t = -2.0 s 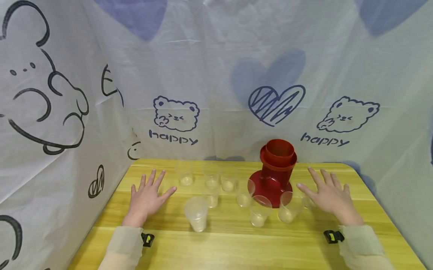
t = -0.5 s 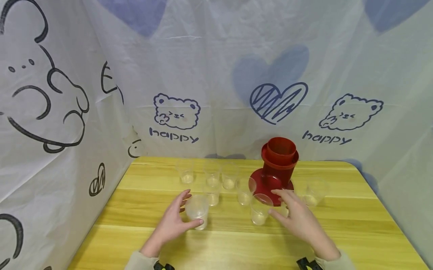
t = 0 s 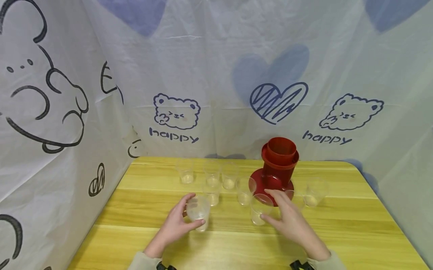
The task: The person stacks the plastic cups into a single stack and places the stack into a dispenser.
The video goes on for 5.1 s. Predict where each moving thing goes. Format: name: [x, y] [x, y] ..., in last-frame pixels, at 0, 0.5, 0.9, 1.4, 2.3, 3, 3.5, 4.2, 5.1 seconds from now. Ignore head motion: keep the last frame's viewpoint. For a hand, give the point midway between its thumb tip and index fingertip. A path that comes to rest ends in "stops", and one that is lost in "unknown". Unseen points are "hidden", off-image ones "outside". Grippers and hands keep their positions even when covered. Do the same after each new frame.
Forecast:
stack of clear plastic cups: [199, 213] [199, 213] [200, 213] [199, 213] [209, 212] [218, 211] stops
clear plastic cup: [261, 210] [261, 210] [261, 210] [260, 210] [255, 208] [249, 194] [238, 186] [224, 190] [220, 202]
left hand: [200, 203] [200, 204] [200, 204] [200, 203] [209, 203] [216, 203] stops
right hand: [259, 199] [255, 199] [255, 200] [256, 199] [252, 197] [248, 186] [237, 178] [223, 182] [219, 193]

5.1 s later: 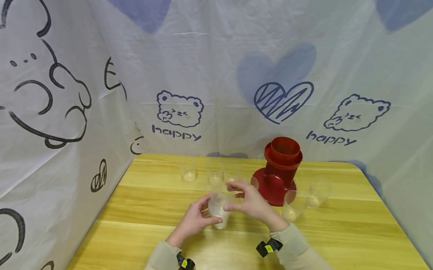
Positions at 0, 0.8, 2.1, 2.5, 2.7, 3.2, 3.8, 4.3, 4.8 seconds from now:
right hand: [222, 192] [220, 199] [232, 190] [243, 179] [245, 177] [245, 179] [246, 182] stops

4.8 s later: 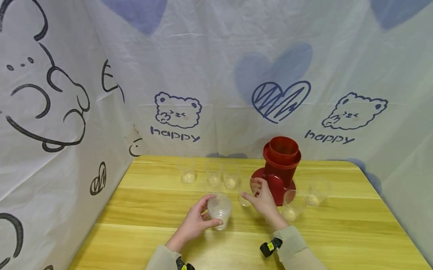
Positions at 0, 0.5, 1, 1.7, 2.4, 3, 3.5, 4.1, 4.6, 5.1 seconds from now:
clear plastic cup: [250, 192] [250, 193] [251, 193] [253, 185] [235, 186] [232, 190] [231, 193] [229, 200] [227, 204] [227, 206]
right hand: [246, 183] [247, 183] [248, 180] [251, 172] [237, 178] [230, 181] [230, 183] [228, 190] [228, 195] [229, 197]

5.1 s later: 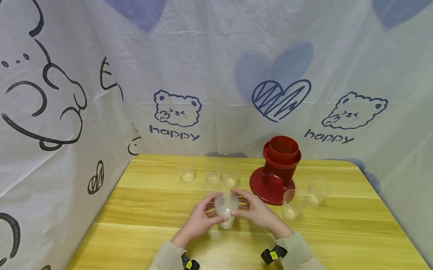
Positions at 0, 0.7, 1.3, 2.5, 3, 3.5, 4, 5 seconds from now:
right hand: [228, 197] [229, 197] [234, 196] [286, 186] [287, 190] [288, 193] [287, 193] [285, 190]

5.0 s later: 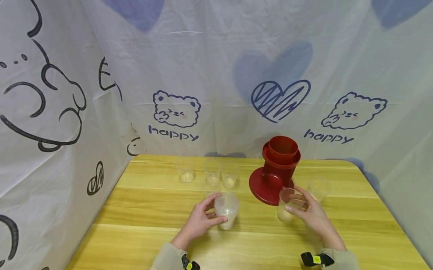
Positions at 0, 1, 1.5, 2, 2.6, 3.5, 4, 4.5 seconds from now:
clear plastic cup: [290, 205] [271, 192] [249, 187] [235, 189] [231, 195] [228, 203] [227, 205] [227, 206]
right hand: [285, 190] [266, 183] [248, 181] [235, 181] [230, 185] [227, 195] stops

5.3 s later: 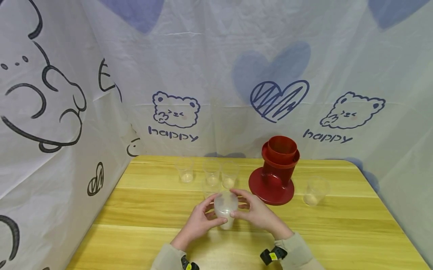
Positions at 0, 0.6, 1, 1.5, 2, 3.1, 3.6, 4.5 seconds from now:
clear plastic cup: [315, 193] [315, 193] [315, 193] [315, 193] [315, 193] [315, 191] [315, 193] [296, 197]
right hand: [228, 198] [230, 197] [246, 193] [281, 178] [305, 174] [313, 179] [314, 179] [294, 180]

